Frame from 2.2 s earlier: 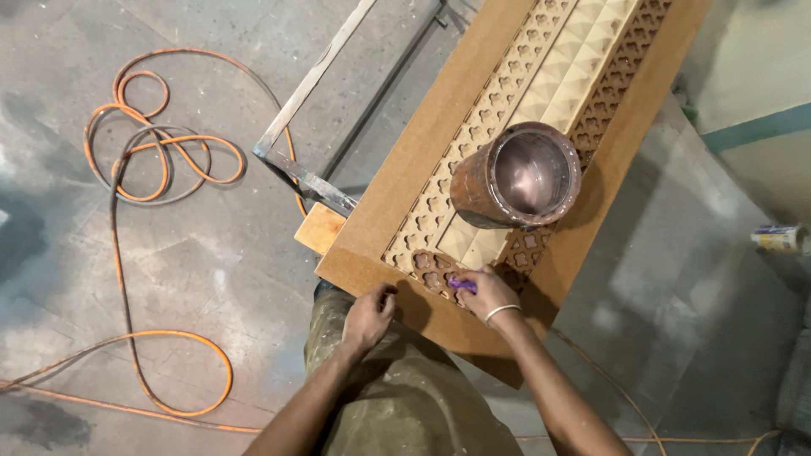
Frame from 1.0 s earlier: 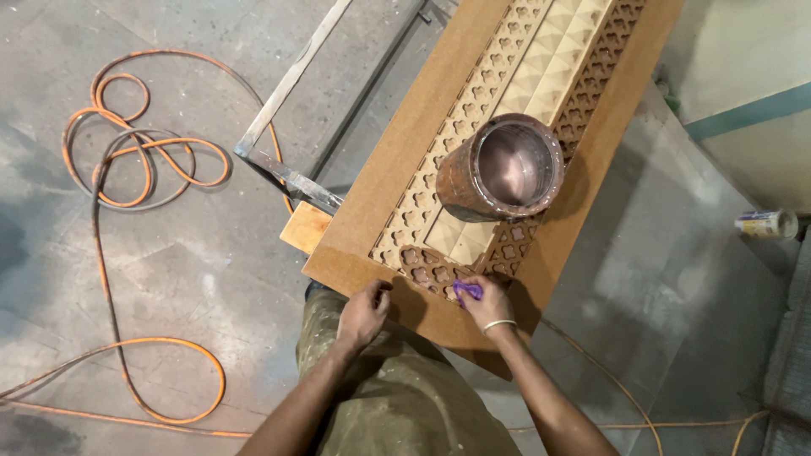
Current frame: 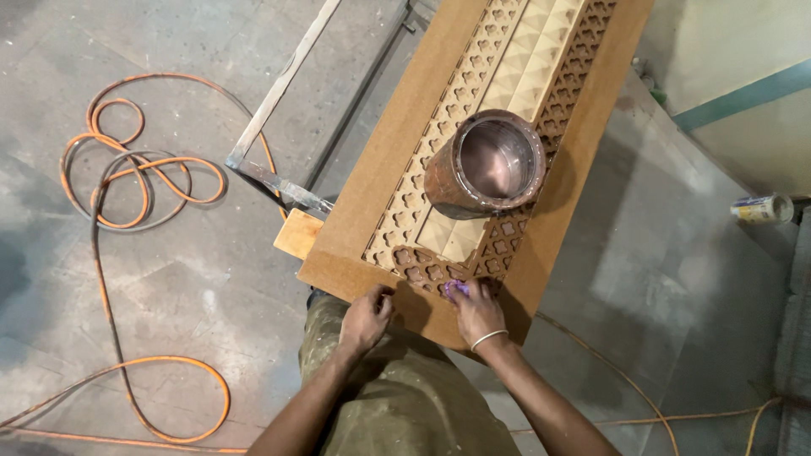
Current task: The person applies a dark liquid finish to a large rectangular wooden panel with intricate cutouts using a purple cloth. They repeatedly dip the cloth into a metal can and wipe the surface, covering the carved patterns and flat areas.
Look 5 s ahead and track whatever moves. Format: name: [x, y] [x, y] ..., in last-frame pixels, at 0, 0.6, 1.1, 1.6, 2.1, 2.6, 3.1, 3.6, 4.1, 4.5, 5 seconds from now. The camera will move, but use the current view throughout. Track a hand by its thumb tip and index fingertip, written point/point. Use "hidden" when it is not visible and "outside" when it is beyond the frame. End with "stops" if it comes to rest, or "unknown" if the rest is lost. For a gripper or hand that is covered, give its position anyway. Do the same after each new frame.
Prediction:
purple cloth: [456, 289] [463, 287] [473, 275] [476, 285] [452, 262] [379, 252] [478, 308] [373, 268] [572, 266] [560, 236] [544, 197]
left hand: [388, 298]/[390, 293] [390, 297]/[391, 292] [376, 298]/[378, 292] [366, 298]/[367, 292] [366, 304]/[367, 299] [359, 302]/[362, 296] [360, 309]/[362, 304] [354, 320]/[350, 319] [389, 297]/[388, 299] [373, 289]/[375, 287] [381, 283]/[384, 278]
right hand: [459, 304]/[452, 287] [475, 305]/[458, 289] [477, 289]/[468, 266] [471, 295]/[480, 267] [457, 283]/[440, 259] [386, 278]/[371, 250] [487, 343]/[477, 310] [391, 288]/[362, 264] [568, 277]/[584, 251] [493, 167]/[481, 151] [553, 176]/[543, 183]

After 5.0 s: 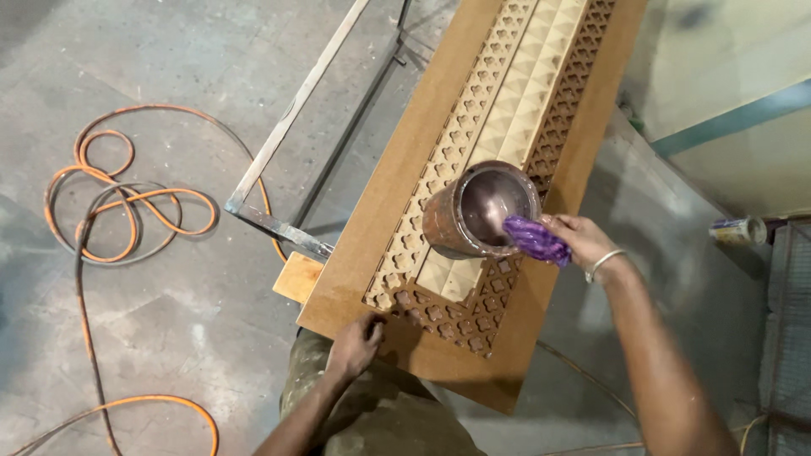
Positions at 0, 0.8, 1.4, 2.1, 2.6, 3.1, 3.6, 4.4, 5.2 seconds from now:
purple cloth: [537, 241] [405, 309] [406, 299] [405, 293] [404, 282] [376, 285] stops
left hand: [380, 324]/[382, 318] [381, 342]/[380, 336] [366, 340]/[365, 335] [362, 332]/[364, 329] [364, 324]/[363, 319] [361, 333]/[359, 329] [358, 330]/[356, 326] stops
right hand: [546, 221]/[536, 226] [408, 320]/[399, 311] [399, 304]/[400, 292] [401, 296]/[396, 283] [404, 293]/[394, 282] [368, 304]/[367, 299] [387, 298]/[378, 288] [381, 293]/[380, 282] [392, 295]/[383, 281]

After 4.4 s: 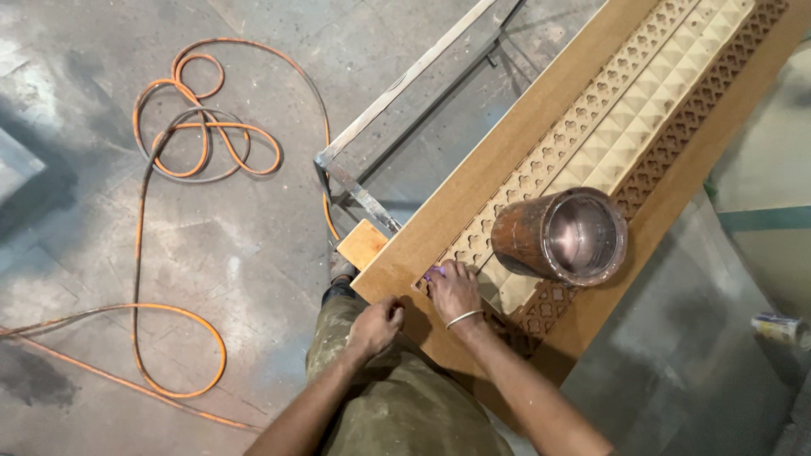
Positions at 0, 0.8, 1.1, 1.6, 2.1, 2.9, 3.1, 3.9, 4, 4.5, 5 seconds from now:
purple cloth: [435, 272] [434, 278] [438, 270] [446, 264] [446, 258] [449, 256] [449, 253] [444, 258] [443, 259] [465, 239] [421, 265]
left hand: [401, 311]/[398, 306] [398, 310]/[396, 306] [399, 305]/[399, 299] [395, 310]/[393, 305] [398, 309]/[399, 303] [402, 303]/[402, 298] [399, 297]/[395, 293] [394, 302]/[393, 296] [396, 299]/[394, 295] [397, 310]/[395, 305] [367, 307]/[367, 303]
right hand: [433, 283]/[434, 273] [443, 288]/[438, 272] [450, 278]/[437, 269] [455, 269]/[445, 258] [445, 269]/[442, 258] [451, 272]/[443, 263] [450, 265]/[447, 258] [445, 262]/[439, 257] [447, 259]/[441, 254] [461, 248]/[466, 230] [433, 274]/[420, 258]

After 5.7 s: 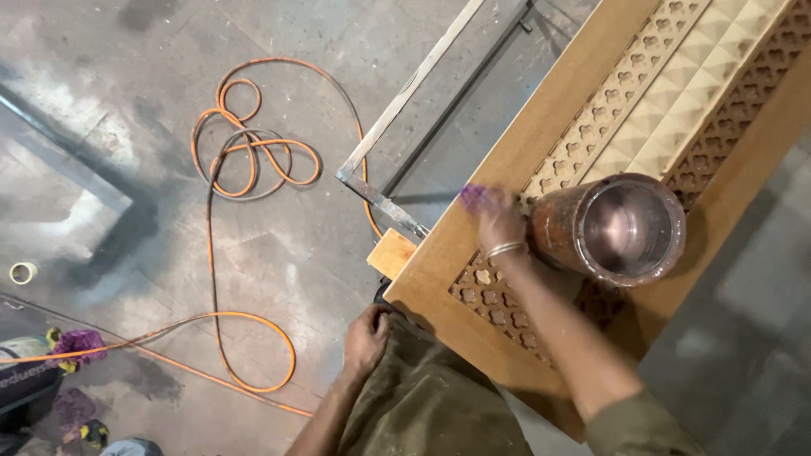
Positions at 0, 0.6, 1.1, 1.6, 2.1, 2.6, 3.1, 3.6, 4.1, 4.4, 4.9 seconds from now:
purple cloth: [473, 198] [463, 317] [682, 293] [614, 217] [635, 231] [606, 233] [685, 250] [672, 232] [663, 217] [651, 212] [703, 182]
brown-stained metal can: [607, 229] [607, 229] [607, 229] [607, 229] [607, 229] [607, 229] [607, 229] [626, 221] [614, 208] [614, 215] [690, 225]
left hand: [385, 315]/[387, 310] [382, 281]/[385, 276] [493, 281]/[495, 274] [521, 271]/[526, 268] [547, 255]/[548, 238] [457, 280]/[456, 271] [470, 257]/[474, 249] [606, 240]/[566, 186] [594, 220]/[544, 185] [596, 236]/[545, 203] [663, 253]/[611, 218]
right hand: [487, 201]/[488, 183] [477, 355]/[455, 325] [662, 318]/[689, 277] [628, 226]/[615, 215] [643, 225]/[636, 225] [591, 217]/[590, 206] [693, 225]/[690, 234] [682, 210]/[656, 204] [653, 223]/[644, 204] [651, 230]/[642, 208] [655, 225]/[648, 218]

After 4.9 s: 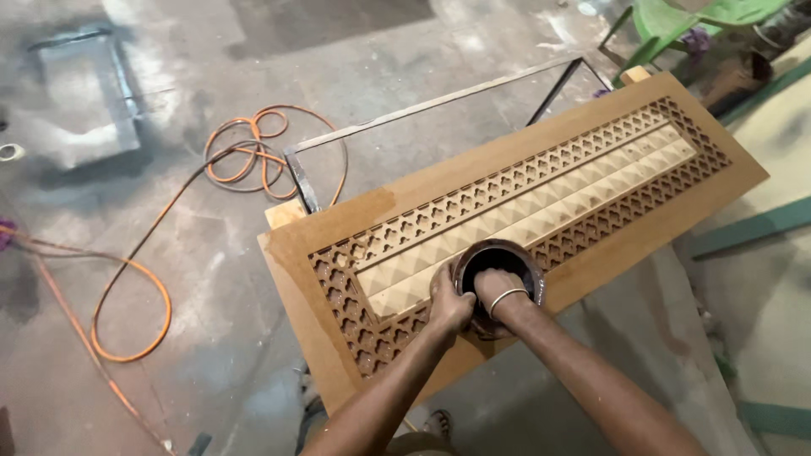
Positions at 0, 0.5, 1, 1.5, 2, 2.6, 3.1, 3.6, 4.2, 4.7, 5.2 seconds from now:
purple cloth: [505, 246] [545, 238] [569, 176] [608, 175] [555, 187] [347, 265] [360, 262] [362, 258] [365, 270] [364, 277] [368, 271]
brown-stained metal can: [497, 285] [502, 250] [537, 209] [555, 183] [548, 186] stops
left hand: [470, 296]/[447, 261] [496, 259]/[456, 234] [535, 220]/[494, 207] [553, 198]/[507, 184] [468, 252]/[449, 242] [426, 279]/[406, 258] [417, 303]/[422, 283] [420, 281]/[414, 255] [423, 284]/[428, 278] [421, 280]/[419, 269] [430, 289]/[432, 269]
right hand: [485, 291]/[485, 289] [538, 233]/[523, 231] [566, 183]/[560, 179] [614, 166]/[598, 158] [562, 183]/[539, 178] [366, 275]/[348, 260] [375, 257]/[352, 260] [378, 259]/[357, 255] [378, 276]/[362, 271] [366, 280]/[364, 273] [372, 272]/[368, 265]

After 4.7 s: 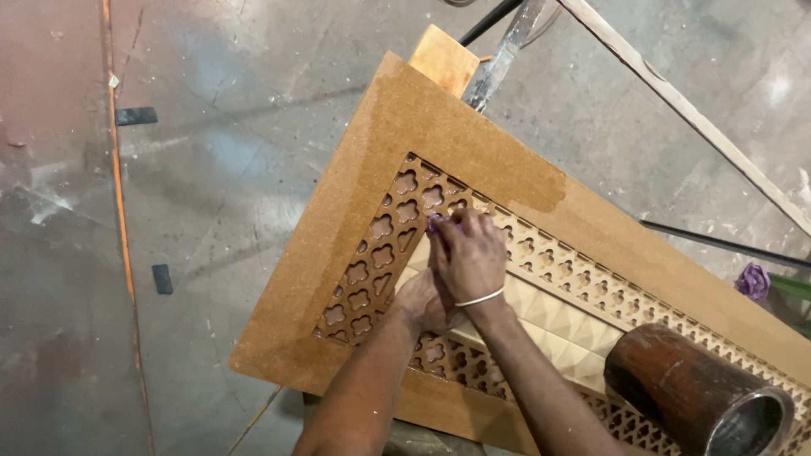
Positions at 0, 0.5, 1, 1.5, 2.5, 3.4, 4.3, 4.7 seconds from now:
purple cloth: [436, 224] [447, 229] [461, 235] [465, 235] [465, 216] [472, 211] [479, 202] [489, 205]
left hand: [476, 295]/[485, 278] [468, 302]/[492, 287] [475, 317]/[497, 290] [476, 316]/[495, 288] [474, 317]/[496, 288] [472, 319]/[488, 290] [474, 315]/[493, 286] [473, 316]/[482, 292]
right hand: [435, 231]/[441, 219] [450, 236]/[455, 222] [466, 248]/[468, 234] [465, 240]/[480, 221] [468, 224]/[484, 209] [469, 230]/[468, 211] [479, 204]/[485, 192] [488, 220]/[494, 208]

